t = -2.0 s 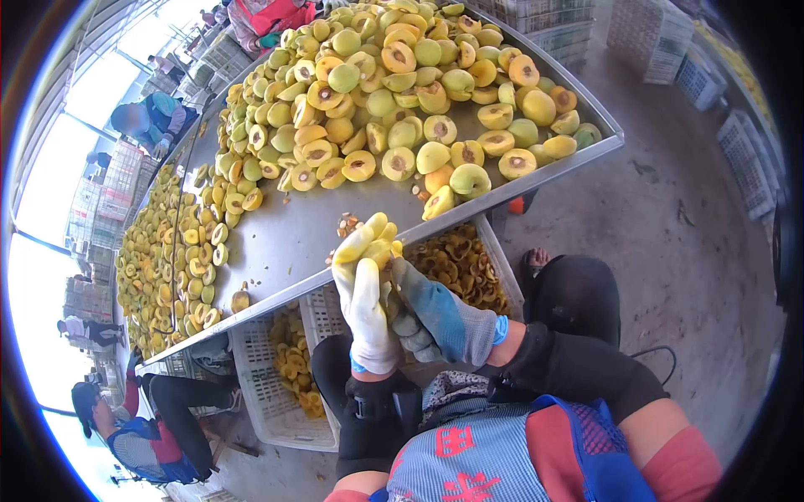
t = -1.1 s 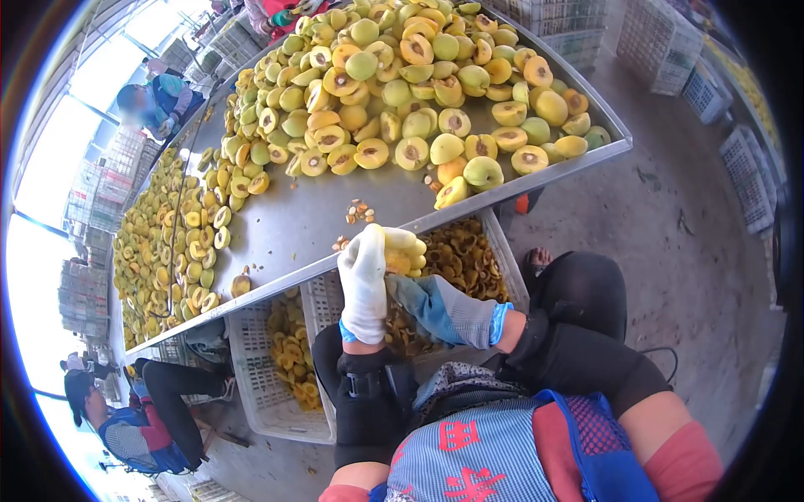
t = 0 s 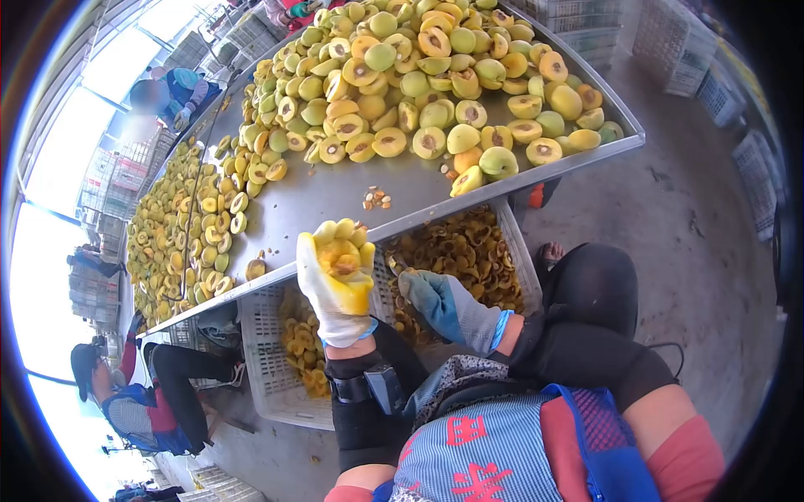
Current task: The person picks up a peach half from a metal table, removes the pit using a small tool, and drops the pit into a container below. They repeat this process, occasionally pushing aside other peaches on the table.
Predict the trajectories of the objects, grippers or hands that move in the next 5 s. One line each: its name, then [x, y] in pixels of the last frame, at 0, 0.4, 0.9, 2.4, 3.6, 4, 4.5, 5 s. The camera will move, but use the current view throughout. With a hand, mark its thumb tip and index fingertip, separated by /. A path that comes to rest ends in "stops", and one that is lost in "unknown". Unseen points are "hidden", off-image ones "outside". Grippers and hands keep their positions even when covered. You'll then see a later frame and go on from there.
small metal pitting tool: [397, 269] [436, 273] [421, 245] [410, 236] [427, 262] [432, 252] [410, 229] [396, 242]
yellow peach half: [339, 259] [347, 238] hidden hidden hidden hidden hidden hidden
yellow peach half: [389, 142] [389, 142] [389, 142] [406, 225] [255, 271] hidden hidden hidden
yellow peach half: [348, 127] [348, 127] [353, 122] [366, 152] [366, 152] [367, 150] [342, 187] [387, 227]
orange peach half: [342, 110] [342, 110] [342, 110] [342, 110] [342, 110] [345, 112] [370, 130] [370, 130]
left hand: [308, 237]/[332, 227] [341, 225]/[339, 208] [377, 128]/[356, 109] [368, 213]/[400, 199] [262, 255]/[261, 249] [373, 153]/[358, 140] [358, 174]/[352, 165] [350, 213]/[380, 198]
right hand: [404, 285]/[392, 293] [434, 280]/[449, 283] [419, 253]/[430, 254] [416, 242]/[403, 262] [427, 273]/[438, 276] [432, 263]/[451, 261] [414, 251]/[416, 255] [398, 252]/[401, 259]

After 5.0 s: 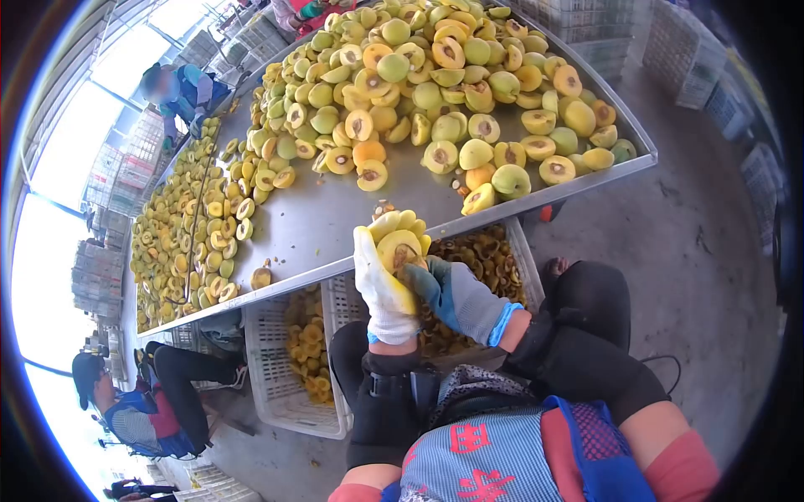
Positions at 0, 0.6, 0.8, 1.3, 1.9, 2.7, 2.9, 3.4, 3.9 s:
small metal pitting tool: [406, 261] hidden hidden hidden hidden [434, 253] [425, 231] [414, 251] [416, 265]
yellow peach half: [400, 251] [416, 257] [424, 256] [421, 260] [385, 277] hidden hidden hidden hidden
yellow peach half: [372, 176] [372, 176] [372, 176] [372, 176] [372, 176] [376, 180] [381, 207] [408, 245] [412, 258]
left hand: [361, 232]/[392, 216] [395, 227]/[426, 244] [404, 229]/[432, 239] [398, 235]/[429, 243] [346, 238]/[372, 243] [380, 179]/[369, 169] [374, 199]/[372, 190] [381, 230]/[400, 211] [382, 235]/[402, 225]
right hand: [408, 272]/[410, 277] [415, 270]/[430, 321] [417, 273]/[437, 318] [422, 273]/[428, 332] [406, 301]/[422, 345] [431, 264]/[442, 265] [424, 253]/[423, 251] [414, 266]/[410, 265] [410, 283]/[412, 282]

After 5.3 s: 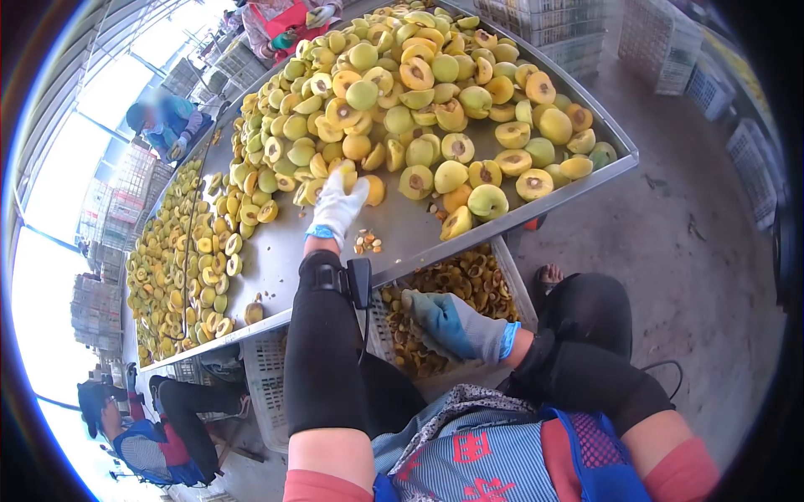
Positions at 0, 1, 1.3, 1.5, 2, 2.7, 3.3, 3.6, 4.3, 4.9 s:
small metal pitting tool: [404, 296] [396, 275] [394, 286] [395, 285] [394, 293] [386, 308] [399, 335] [406, 305] [385, 285] [388, 306]
yellow peach half: [345, 176] [386, 286] [383, 283] [385, 285] [382, 296] [388, 297] [271, 348] hidden hidden hidden
orange peach half: [372, 190] [372, 190] [372, 190] [372, 190] [372, 190] [372, 190] [372, 190] [372, 190] [366, 285] [384, 306]
left hand: [363, 183]/[346, 168] [383, 264]/[376, 249] [351, 265]/[361, 254] [351, 270]/[362, 251] [353, 272]/[368, 258] [362, 268]/[389, 273] [247, 330]/[252, 315] [324, 240]/[302, 219] [330, 271]/[360, 244] [351, 283]/[378, 271]
right hand: [406, 300]/[406, 331] [401, 289]/[390, 293] [393, 300]/[386, 311] [392, 301]/[385, 312] [388, 314]/[405, 305] [392, 307]/[408, 356] [403, 346]/[421, 349] [410, 318]/[426, 315] [391, 294]/[394, 336] [385, 324]/[387, 320]

